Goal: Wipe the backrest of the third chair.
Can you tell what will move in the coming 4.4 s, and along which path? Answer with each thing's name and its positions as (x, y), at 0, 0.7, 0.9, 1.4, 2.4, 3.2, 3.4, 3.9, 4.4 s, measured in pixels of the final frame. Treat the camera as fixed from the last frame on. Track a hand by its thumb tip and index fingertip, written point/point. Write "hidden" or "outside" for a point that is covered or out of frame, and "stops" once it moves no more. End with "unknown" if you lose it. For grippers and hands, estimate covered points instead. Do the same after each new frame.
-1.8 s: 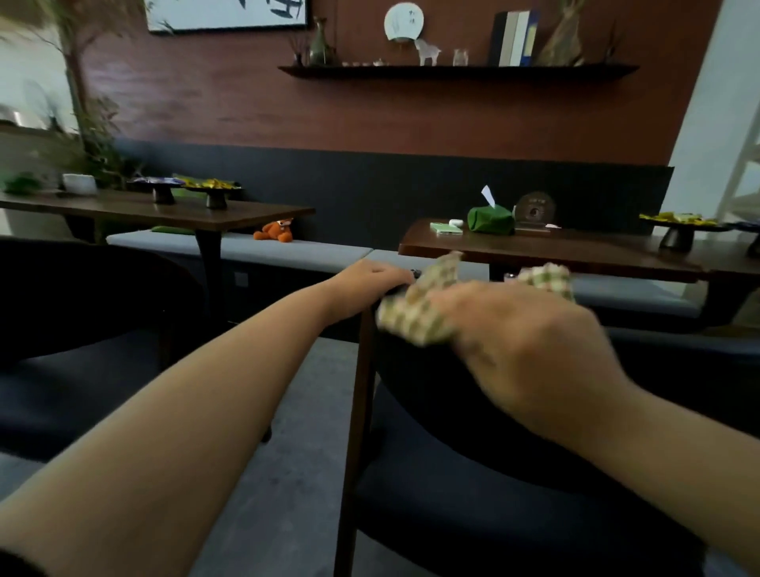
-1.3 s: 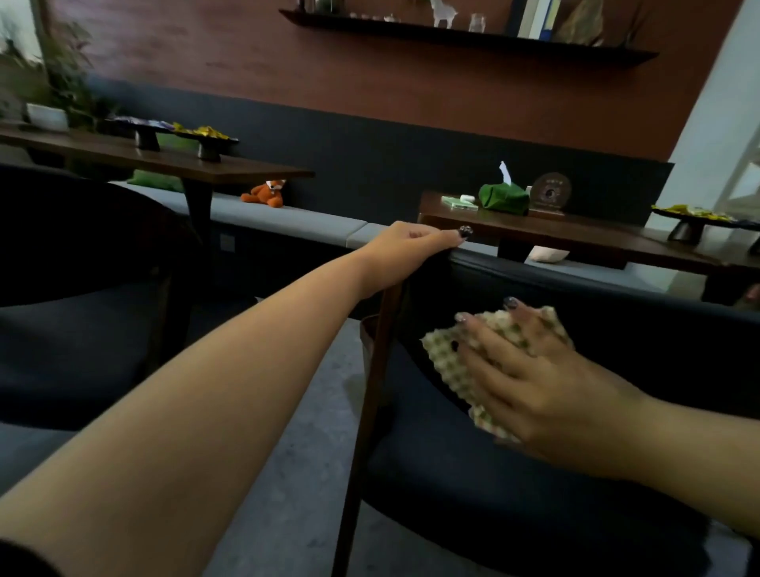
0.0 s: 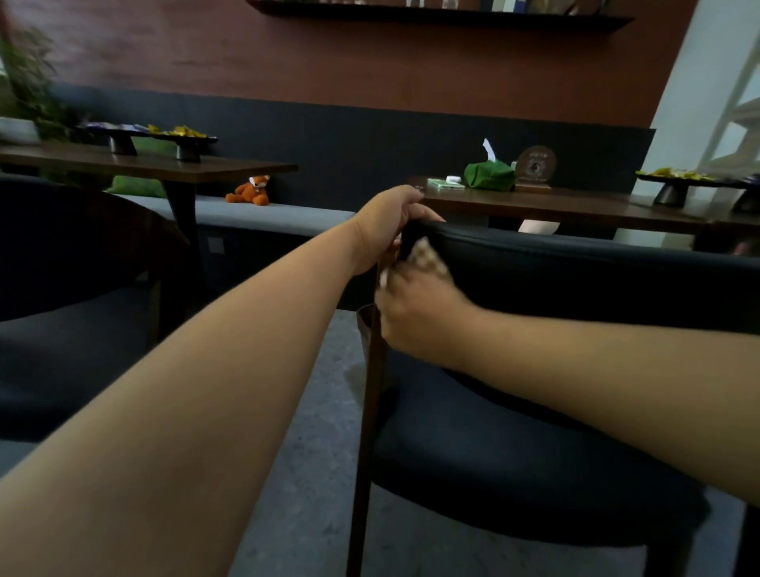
green and beige checkered cloth: (418, 264) (452, 331) (453, 335) (463, 349) (529, 303) (529, 389) (564, 356) (585, 400) (567, 399)
left hand: (416, 195)/(445, 232) (440, 212)/(438, 234) (442, 212)/(436, 235) (436, 212)/(437, 235) (432, 208)/(448, 233) (502, 206)/(499, 247) (507, 204)/(520, 244) (587, 211)/(543, 257) (629, 213)/(576, 263)
right hand: (400, 313)/(398, 296) (456, 359)/(453, 340) (442, 377)/(448, 375) (450, 392)/(451, 370) (513, 355)/(498, 337) (534, 427)/(531, 417) (565, 379)/(552, 371) (598, 450)/(583, 442) (576, 444)/(567, 433)

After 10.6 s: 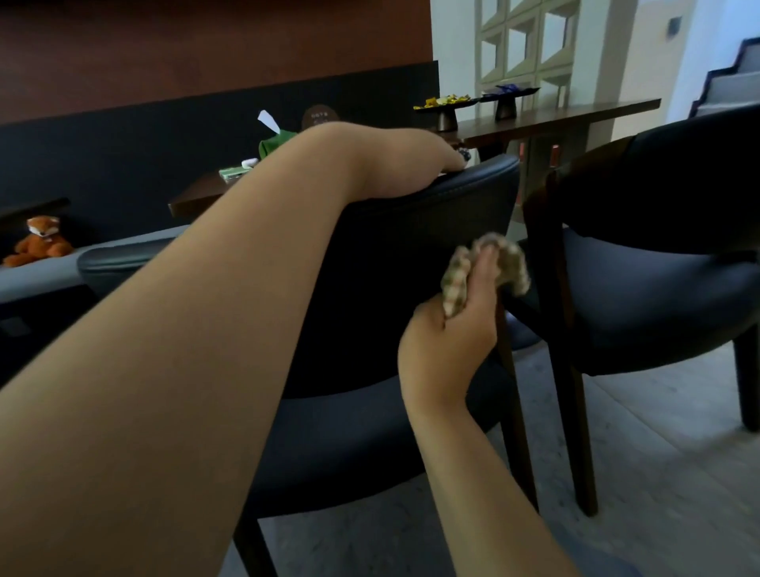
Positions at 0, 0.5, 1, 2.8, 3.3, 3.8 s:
green and beige checkered cloth: (481, 269) (464, 280) (451, 349) hidden hidden (290, 302)
right hand: (453, 289)/(492, 247) (431, 308)/(475, 262) (423, 372)/(468, 326) unknown

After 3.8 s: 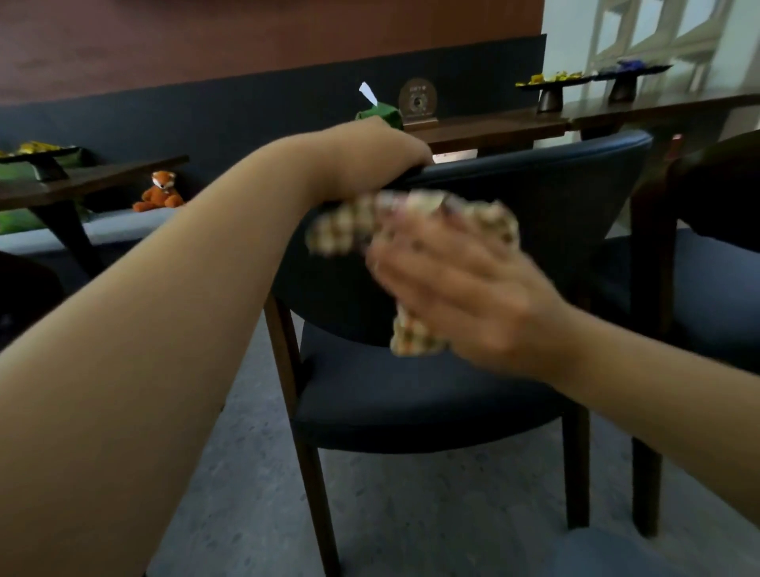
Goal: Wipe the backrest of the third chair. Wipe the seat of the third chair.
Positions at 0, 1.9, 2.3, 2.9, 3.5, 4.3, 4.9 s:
green and beige checkered cloth: (416, 244) hidden (338, 357) (387, 406) (351, 381) (336, 372) (316, 403)
left hand: (410, 182)/(413, 196) (424, 170)/(407, 181) (410, 166)/(418, 176) (257, 345)/(230, 305) (305, 434)/(318, 425) (312, 431)/(326, 425) (284, 426)/(290, 421)

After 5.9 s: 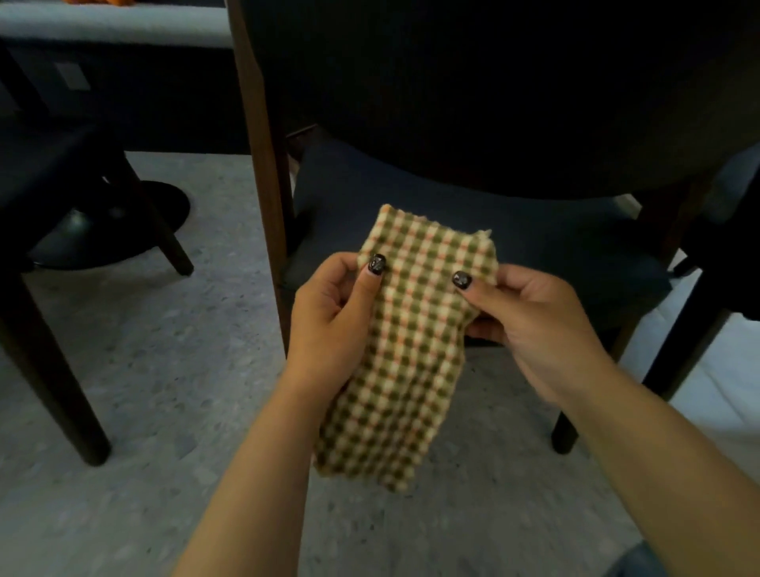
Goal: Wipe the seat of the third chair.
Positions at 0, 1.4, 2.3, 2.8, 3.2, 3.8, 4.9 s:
green and beige checkered cloth: (410, 339) (435, 309) (420, 224) (359, 262) (343, 244) (424, 255) (553, 277)
left hand: (376, 262)/(388, 272) (398, 288)/(399, 280) (270, 293)/(271, 284) (297, 294)/(314, 301) (322, 291)/(302, 299) (372, 354)/(340, 262) (450, 363)/(433, 236)
right hand: (460, 280)/(452, 273) (447, 271)/(454, 232) (416, 216)/(433, 203) (354, 297)/(337, 281) (315, 254)/(299, 223) (404, 275)/(384, 237) (520, 289)/(511, 252)

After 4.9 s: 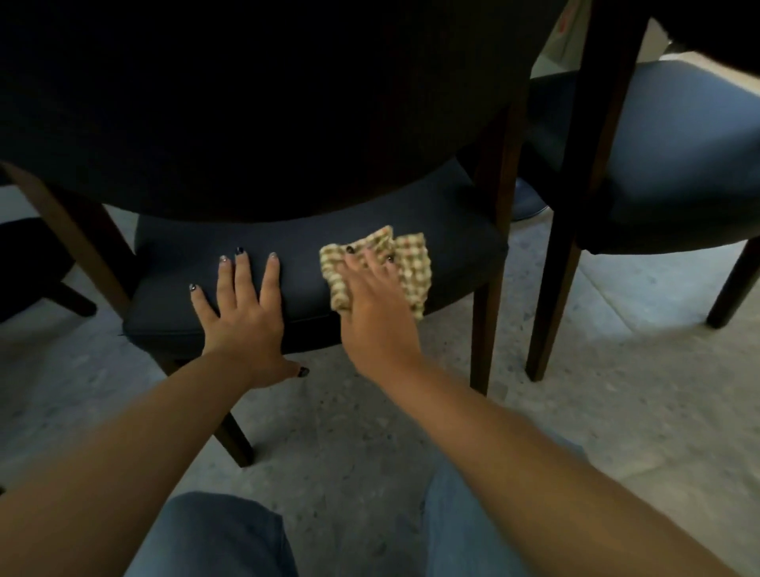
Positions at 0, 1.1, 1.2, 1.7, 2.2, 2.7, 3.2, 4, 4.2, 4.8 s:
green and beige checkered cloth: (379, 270) (450, 250) (545, 269) (462, 284) (402, 308) (205, 318) (207, 351) (240, 330) (274, 333) (508, 287)
left hand: (316, 366)/(266, 251) (303, 365)/(260, 252) (302, 366)/(259, 252) (294, 369)/(262, 251) (273, 362)/(201, 286) (108, 396)/(116, 391) (128, 376)/(167, 362) (191, 340)/(213, 339) (190, 332)/(202, 338) (211, 319)/(219, 321)
right hand: (347, 290)/(338, 253) (486, 248)/(471, 235) (584, 259)/(568, 243) (447, 297)/(478, 275) (410, 283)/(407, 248) (169, 359)/(177, 305) (252, 394)/(251, 381) (252, 372)/(245, 369) (302, 363)/(309, 359) (541, 275)/(528, 274)

